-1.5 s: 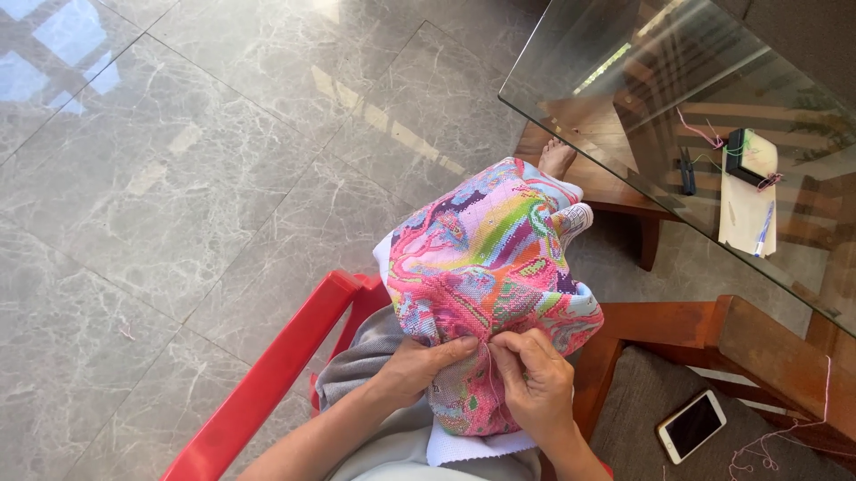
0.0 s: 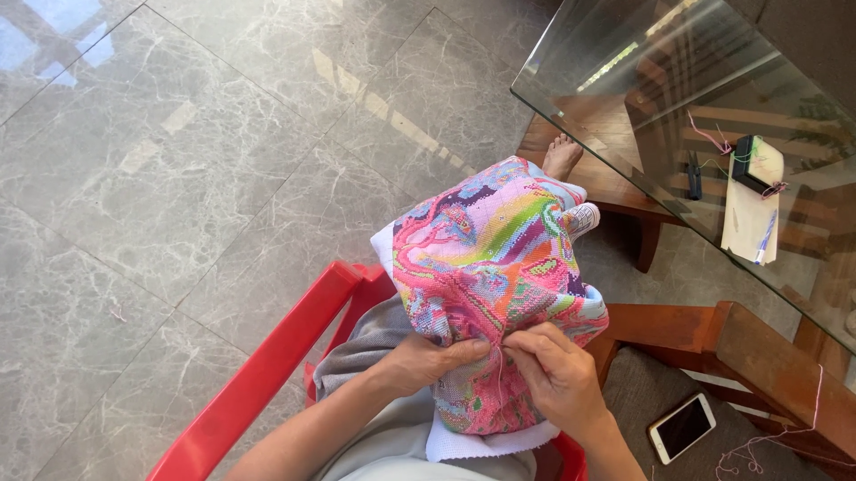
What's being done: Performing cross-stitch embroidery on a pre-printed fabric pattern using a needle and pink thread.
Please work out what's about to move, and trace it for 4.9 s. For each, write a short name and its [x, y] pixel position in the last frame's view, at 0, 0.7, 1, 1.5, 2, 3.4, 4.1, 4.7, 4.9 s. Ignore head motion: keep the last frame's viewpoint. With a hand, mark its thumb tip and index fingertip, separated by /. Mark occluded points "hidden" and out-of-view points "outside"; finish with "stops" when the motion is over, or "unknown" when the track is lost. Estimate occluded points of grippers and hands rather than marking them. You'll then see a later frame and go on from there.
needle with pink thread: [499, 354] [498, 353] [499, 354] [498, 356] [498, 361] [676, 337] [511, 340] [511, 333] [511, 333]
left hand: [488, 342]/[495, 324] [487, 343]/[492, 320] [488, 345]/[495, 321] [488, 350]/[500, 323] [490, 359]/[495, 329] [487, 343]/[488, 309] [489, 351]/[489, 322] stops
right hand: [509, 348]/[506, 340] [517, 344]/[508, 334] [521, 343]/[509, 338] [517, 348]/[504, 345] [509, 351]/[506, 343] outside/[766, 340] [516, 362]/[511, 349] [514, 358]/[506, 345] [517, 357]/[504, 345]

